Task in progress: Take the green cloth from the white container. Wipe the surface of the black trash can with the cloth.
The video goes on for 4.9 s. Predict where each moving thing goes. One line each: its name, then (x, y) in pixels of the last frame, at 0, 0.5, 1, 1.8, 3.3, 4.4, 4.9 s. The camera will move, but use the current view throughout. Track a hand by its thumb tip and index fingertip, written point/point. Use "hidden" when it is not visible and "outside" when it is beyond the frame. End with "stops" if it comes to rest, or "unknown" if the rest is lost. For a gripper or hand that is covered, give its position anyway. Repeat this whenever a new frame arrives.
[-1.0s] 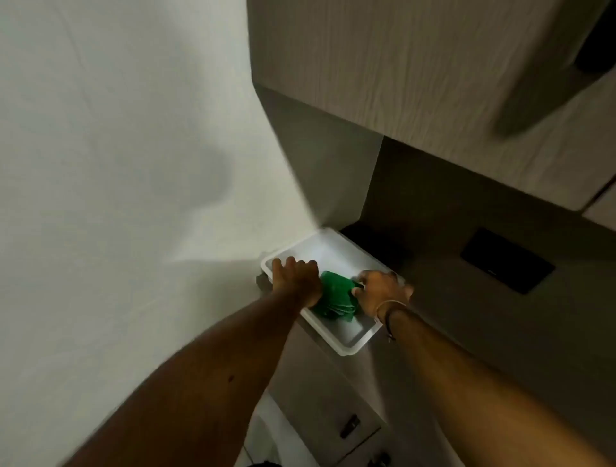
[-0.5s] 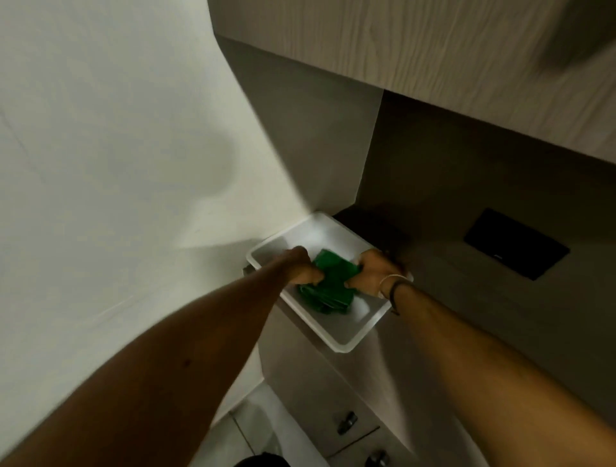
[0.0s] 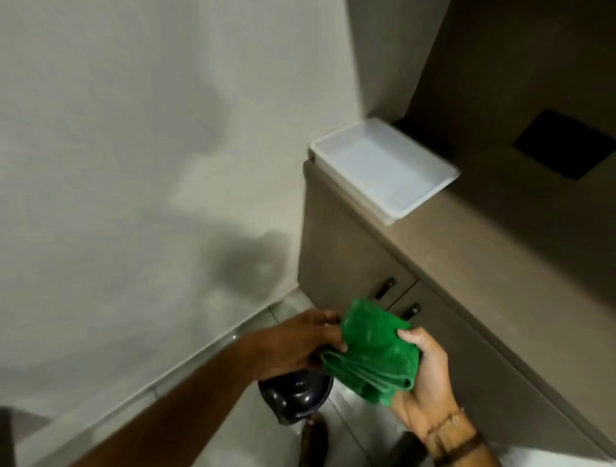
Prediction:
green cloth: (373, 350) (312, 436) (267, 375) (307, 351) (282, 355) (306, 424) (258, 420)
left hand: (345, 352)/(368, 337) (286, 448)/(267, 411) (285, 417)/(261, 376) (289, 426)/(260, 377) (283, 408)/(259, 360) (277, 383)/(261, 357) (279, 384)/(266, 361)
right hand: (392, 339)/(356, 322) (309, 428)/(306, 426) (263, 395)/(254, 372) (300, 352)/(310, 347) (276, 365)/(278, 347) (301, 428)/(307, 418) (263, 423)/(268, 415)

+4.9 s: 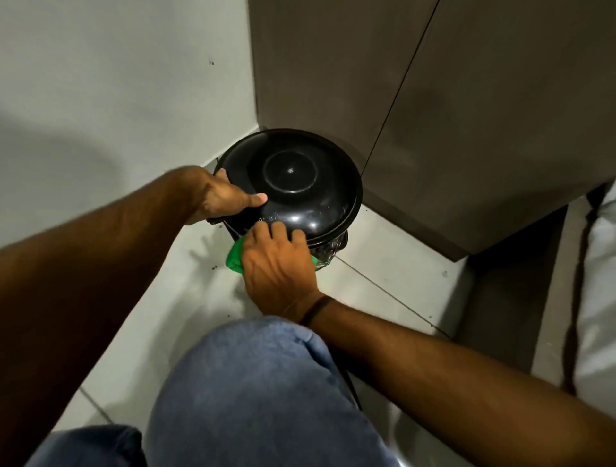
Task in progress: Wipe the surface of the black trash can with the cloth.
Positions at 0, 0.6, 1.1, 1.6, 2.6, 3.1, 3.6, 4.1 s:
green cloth: (241, 255) (291, 251) (317, 141) (249, 188) (272, 173) (269, 191) (290, 190) (331, 189)
left hand: (267, 199)/(231, 183) (260, 192)/(224, 163) (294, 247)/(209, 175) (274, 229)/(210, 177) (294, 237)/(209, 176) (293, 241)/(209, 176) (302, 242)/(217, 175) (302, 239)/(207, 172)
right hand: (253, 252)/(259, 245) (288, 243)/(284, 234) (309, 142)/(314, 127) (226, 223)/(220, 193) (258, 188)/(253, 162) (279, 203)/(262, 180) (295, 198)/(278, 184) (333, 202)/(319, 173)

